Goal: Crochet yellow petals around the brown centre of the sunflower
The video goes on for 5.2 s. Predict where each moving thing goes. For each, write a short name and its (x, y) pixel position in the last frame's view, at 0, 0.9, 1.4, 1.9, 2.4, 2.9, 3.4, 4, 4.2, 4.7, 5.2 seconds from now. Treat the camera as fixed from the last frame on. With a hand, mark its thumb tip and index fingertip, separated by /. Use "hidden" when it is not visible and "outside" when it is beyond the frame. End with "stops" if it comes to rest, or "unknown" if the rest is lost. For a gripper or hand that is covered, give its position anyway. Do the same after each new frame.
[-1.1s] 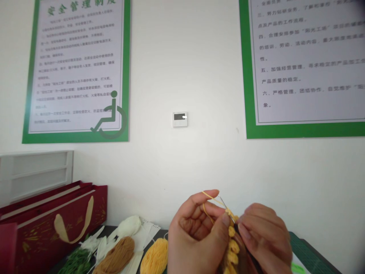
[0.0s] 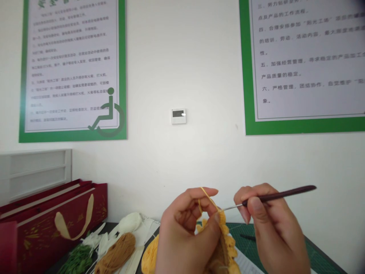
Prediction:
dark-handled crochet hook: (267, 198) (245, 230) (247, 199) (249, 200) (255, 236) (248, 197) (272, 234) (262, 202) (259, 195) (270, 199) (282, 206)
crocheted sunflower: (221, 247) (235, 254) (223, 252) (226, 247) (228, 247) (226, 252) (238, 257) (226, 253) stops
left hand: (224, 211)/(215, 194) (244, 219)/(225, 193) (235, 221)/(224, 204) (228, 210)/(213, 186) (232, 210)/(212, 183) (236, 231)/(225, 199) (246, 235)/(232, 194) (242, 223)/(223, 189) (243, 223)/(224, 194) stops
right hand: (253, 198)/(245, 205) (243, 218)/(245, 226) (247, 190)/(245, 217) (233, 202)/(232, 204) (231, 219)/(232, 218) (250, 189)/(245, 210) (251, 223)/(253, 224) (246, 205)/(242, 207) (257, 198)/(249, 202) (268, 202)/(256, 204) (267, 209)/(258, 206)

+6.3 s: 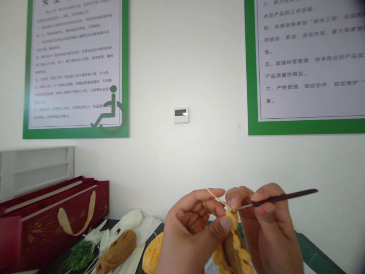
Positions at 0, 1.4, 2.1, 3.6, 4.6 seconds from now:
dark-handled crochet hook: (273, 199) (298, 213) (270, 197) (277, 214) (285, 206)
crocheted sunflower: (231, 250) (234, 249) (233, 249) (230, 243) (218, 249)
left hand: (242, 218)/(223, 194) (242, 218)/(224, 195) (246, 220)/(227, 196) (235, 206)/(215, 183) (232, 217)/(216, 182)
right hand: (265, 203)/(257, 205) (271, 214)/(264, 209) (267, 204)/(256, 205) (253, 208)/(251, 210) (266, 201)/(257, 204)

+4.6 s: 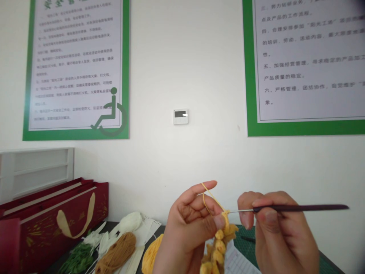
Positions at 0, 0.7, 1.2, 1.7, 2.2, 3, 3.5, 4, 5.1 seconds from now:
dark-handled crochet hook: (284, 208) (248, 197) (253, 199) (252, 202) (255, 198) (256, 205) (255, 202) (272, 205) (261, 198)
crocheted sunflower: (218, 251) (218, 252) (220, 253) (229, 270) (228, 256) (228, 254) (234, 264) (247, 273) (230, 250)
left hand: (232, 218)/(216, 184) (232, 211)/(215, 183) (234, 214)/(215, 182) (241, 247)/(239, 192) (242, 226)/(222, 184) (233, 209)/(205, 177) (245, 237)/(225, 181) (256, 267)/(245, 190) (241, 213)/(215, 180)
right hand: (265, 203)/(257, 206) (244, 189)/(245, 215) (247, 190)/(244, 212) (253, 197)/(243, 209) (249, 191)/(247, 218) (246, 197)/(246, 220) (257, 199)/(247, 209) (273, 203)/(261, 214) (249, 198)/(244, 198)

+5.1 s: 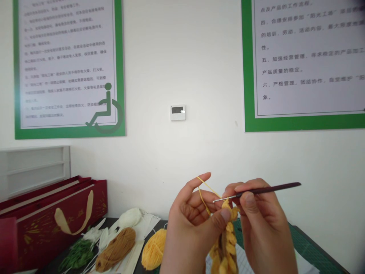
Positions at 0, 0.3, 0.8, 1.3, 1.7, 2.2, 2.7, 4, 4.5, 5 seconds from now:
dark-handled crochet hook: (257, 191) (257, 190) (258, 190) (259, 190) (260, 188) (281, 193) (289, 238) (251, 228) (286, 209) (244, 188)
crocheted sunflower: (225, 242) (222, 243) (217, 243) (219, 243) (221, 248) (219, 254) (220, 256) (222, 236) (223, 243) (220, 245)
left hand: (237, 206)/(211, 175) (234, 206)/(210, 177) (230, 204)/(207, 176) (227, 202)/(202, 173) (228, 204)/(202, 172) (232, 209)/(206, 175) (229, 208)/(205, 176) (223, 195)/(187, 168) (225, 198)/(181, 164) (231, 205)/(186, 162)
right hand: (244, 192)/(239, 192) (245, 191)/(241, 192) (247, 191)/(241, 194) (244, 190)/(238, 191) (250, 189)/(245, 193) (263, 198)/(256, 200) (253, 224)/(248, 227) (236, 210)/(229, 208) (251, 202)/(246, 204) (238, 184)/(240, 205)

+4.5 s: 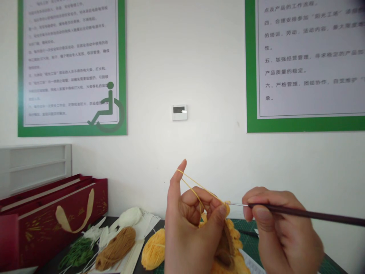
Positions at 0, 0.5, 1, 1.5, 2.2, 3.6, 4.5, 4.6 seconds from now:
dark-handled crochet hook: (291, 212) (247, 190) (279, 234) (249, 194) (258, 189) (248, 235) (267, 208) (253, 234)
crocheted sunflower: (225, 245) (222, 247) (236, 253) (220, 251) (220, 249) (224, 247) stops
left hand: (227, 199)/(182, 164) (233, 206)/(188, 163) (240, 224)/(215, 173) (240, 222)/(210, 168) (234, 211)/(199, 171) (237, 211)/(202, 176) (231, 205)/(200, 169) (237, 209)/(204, 172)
right hand: (253, 204)/(248, 206) (241, 186)/(243, 207) (247, 223)/(247, 227) (252, 189)/(244, 203) (249, 191)/(241, 196) (232, 216)/(238, 214) (235, 204)/(237, 206) (231, 213)/(231, 215)

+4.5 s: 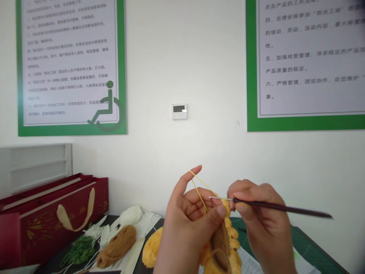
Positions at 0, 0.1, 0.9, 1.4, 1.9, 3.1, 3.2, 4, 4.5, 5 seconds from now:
dark-handled crochet hook: (268, 205) (254, 231) (247, 193) (247, 190) (249, 182) outside outside outside outside outside
crocheted sunflower: (221, 242) (223, 243) (217, 252) (227, 249) (219, 222) outside outside outside outside outside
left hand: (232, 203)/(201, 168) (238, 207)/(205, 170) (239, 222)/(216, 173) (236, 210)/(204, 163) (226, 196)/(204, 171) outside outside outside outside unknown
right hand: (236, 202)/(238, 203) (232, 210)/(232, 212) (248, 190)/(242, 206) (237, 192)/(231, 199) (228, 183)/(226, 187) outside outside outside outside outside

